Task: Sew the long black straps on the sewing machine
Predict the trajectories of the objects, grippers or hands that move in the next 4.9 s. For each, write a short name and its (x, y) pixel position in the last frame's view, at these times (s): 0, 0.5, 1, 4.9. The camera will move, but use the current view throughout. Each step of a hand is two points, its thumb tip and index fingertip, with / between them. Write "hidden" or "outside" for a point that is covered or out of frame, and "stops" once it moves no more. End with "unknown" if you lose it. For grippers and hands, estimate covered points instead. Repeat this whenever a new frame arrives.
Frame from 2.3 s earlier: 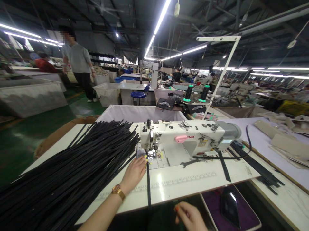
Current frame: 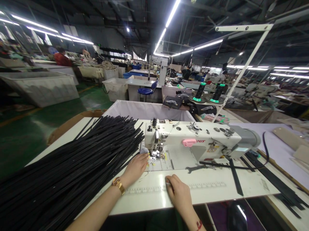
pink thread snips: (168, 183) (168, 183) (157, 163) hidden
right hand: (171, 185)/(166, 179) (172, 185)/(166, 180) (159, 166)/(159, 167) unknown

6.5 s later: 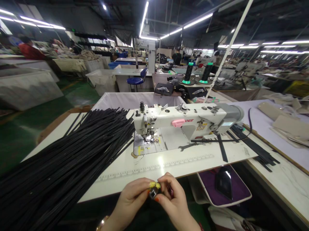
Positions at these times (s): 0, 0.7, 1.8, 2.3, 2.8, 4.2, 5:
pink thread snips: (168, 188) (163, 156) (172, 156) stops
metal bobbin case: (154, 192) (144, 179) (149, 189) (149, 182) (170, 178) (157, 169) hidden
empty metal bobbin: hidden hidden hidden hidden (170, 178) (163, 169) (187, 152)
left hand: (149, 189)/(157, 187) (142, 183)/(145, 174) (149, 194)/(154, 193) (151, 185)/(152, 181) (168, 176)/(170, 171) (157, 172)/(160, 167) (192, 107)/(195, 105)
right hand: (156, 194)/(159, 185) (164, 158)/(163, 152) (196, 163)/(195, 168) unknown

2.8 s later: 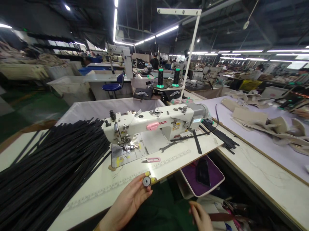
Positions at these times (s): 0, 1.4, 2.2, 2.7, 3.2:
metal bobbin case: (147, 182) (134, 176) hidden hidden hidden
empty metal bobbin: (147, 182) (141, 174) (166, 152) hidden hidden
left hand: (144, 180)/(147, 174) (135, 179)/(137, 173) (161, 110)/(164, 108) (160, 113)/(159, 114) (153, 119)/(154, 121)

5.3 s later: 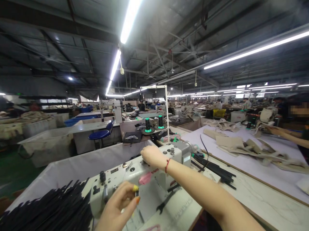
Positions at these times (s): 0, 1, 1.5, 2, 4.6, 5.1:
bobbin wound with black thread: (137, 192) (136, 177) hidden hidden hidden hidden
left hand: (137, 200)/(137, 195) (140, 176)/(142, 177) (138, 167)/(140, 169) (144, 166)/(145, 168) (134, 175)/(135, 175) (135, 175)/(137, 176)

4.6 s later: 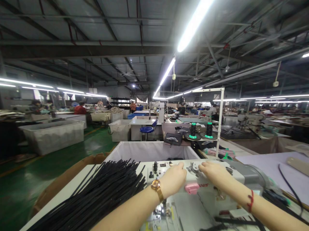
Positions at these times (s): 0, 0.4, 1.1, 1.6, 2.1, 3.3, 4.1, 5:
pink thread snips: outside outside outside outside outside (196, 225) outside outside
bobbin wound with black thread: hidden hidden hidden outside outside (168, 225) outside outside
left hand: (183, 178)/(184, 179) (184, 179)/(185, 181) (185, 178)/(187, 182) (184, 179)/(185, 182) (185, 179)/(185, 181) (173, 228)/(175, 227) outside outside
right hand: (205, 170)/(202, 173) (203, 168)/(200, 169) (227, 152)/(224, 147) (214, 164)/(211, 153) outside (184, 229)/(181, 209) outside outside

